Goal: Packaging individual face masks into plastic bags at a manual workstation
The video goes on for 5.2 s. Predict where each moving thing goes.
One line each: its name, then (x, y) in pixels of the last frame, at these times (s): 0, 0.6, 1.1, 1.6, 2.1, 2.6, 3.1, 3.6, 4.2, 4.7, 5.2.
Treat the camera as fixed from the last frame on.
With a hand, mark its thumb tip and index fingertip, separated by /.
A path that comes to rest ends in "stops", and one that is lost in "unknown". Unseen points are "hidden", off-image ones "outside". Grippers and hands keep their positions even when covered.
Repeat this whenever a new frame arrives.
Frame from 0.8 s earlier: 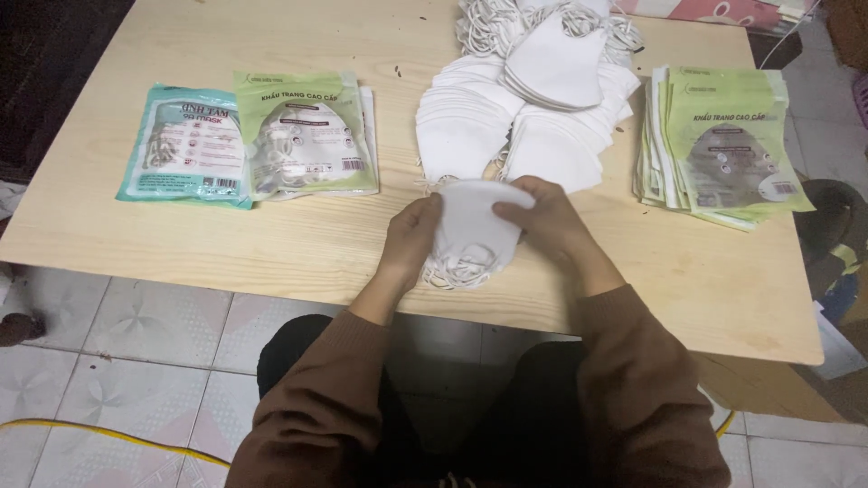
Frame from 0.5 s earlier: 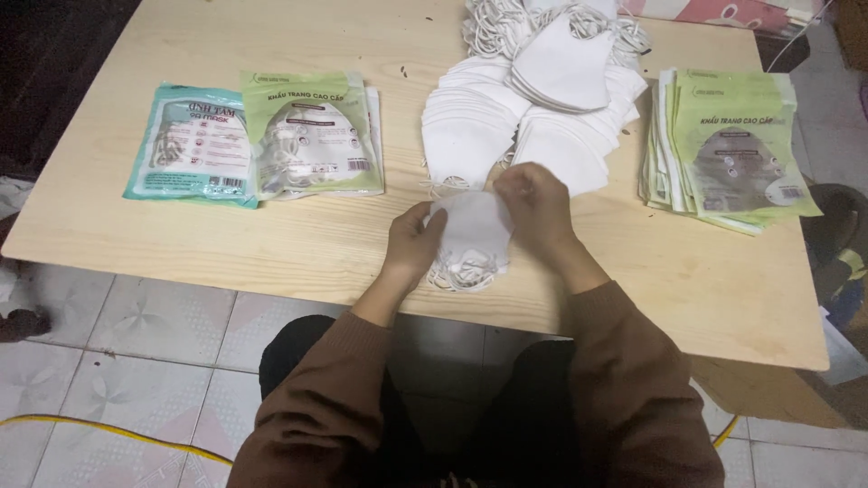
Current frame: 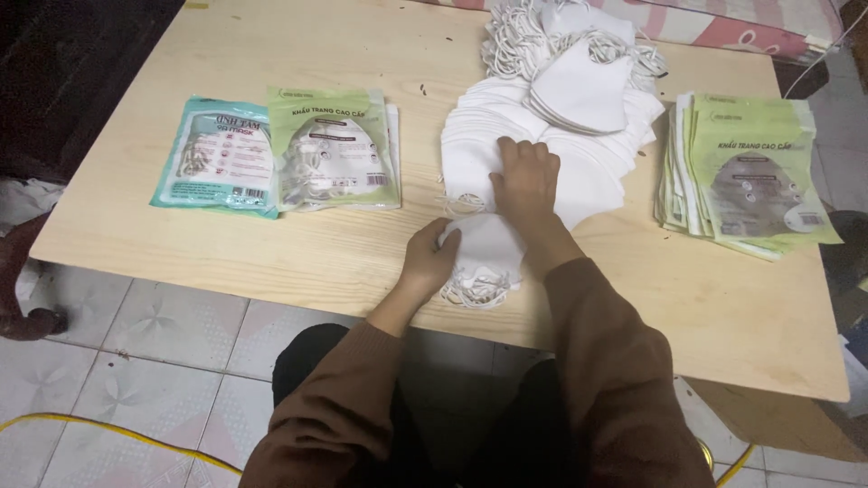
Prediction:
thick stack of white masks: (483, 258) (482, 264) (492, 258) (478, 254) (499, 231) (528, 180) stops
small bunch of white masks: hidden hidden hidden (404, 184) (426, 199) (479, 244) (465, 243) (479, 250) (483, 249) (479, 247) (466, 241)
white face mask: (479, 163) (508, 204) (491, 237) hidden hidden hidden hidden hidden hidden hidden hidden
white face mask: hidden hidden hidden hidden hidden (535, 191) (525, 214) (488, 246) hidden hidden hidden
left hand: (457, 232)/(460, 225) (448, 217)/(459, 208) (457, 221)/(467, 215) (365, 182)/(377, 179) (383, 193)/(391, 188) (450, 221)/(459, 217) (446, 218)/(455, 217) (451, 219)/(463, 216) (457, 224)/(467, 216) (452, 223)/(461, 215) (441, 219)/(449, 211)
right hand: (499, 175)/(503, 143) (526, 205)/(532, 194) (507, 234)/(506, 224) (476, 256)/(489, 212) (506, 229)/(518, 200) (555, 192)/(561, 172) (549, 199)/(555, 187) (502, 227)/(504, 219) (555, 202)/(574, 169) (566, 192)/(567, 184) (577, 174)/(590, 166)

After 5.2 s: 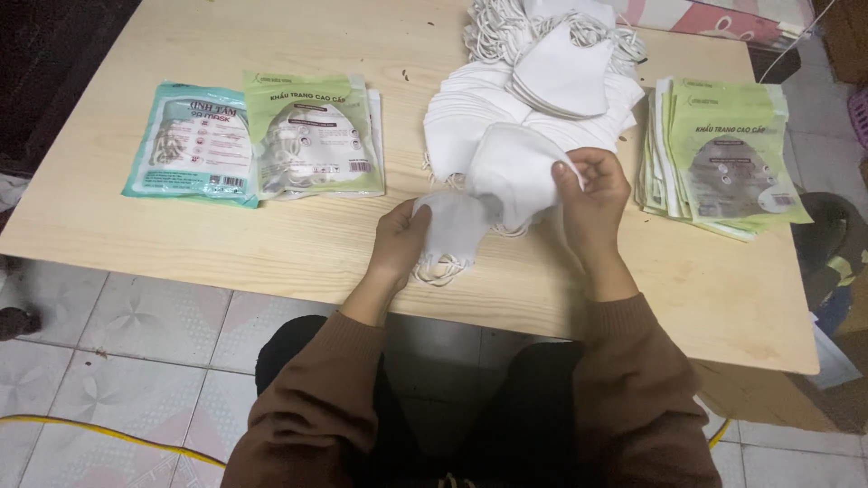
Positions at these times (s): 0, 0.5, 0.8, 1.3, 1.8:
white face mask: (519, 172) (465, 227) (464, 227) (473, 225) (464, 229)
right hand: (561, 162)/(574, 153) (494, 208)/(491, 195) (491, 210)/(489, 197) (508, 198)/(501, 193) (505, 193)/(505, 192)

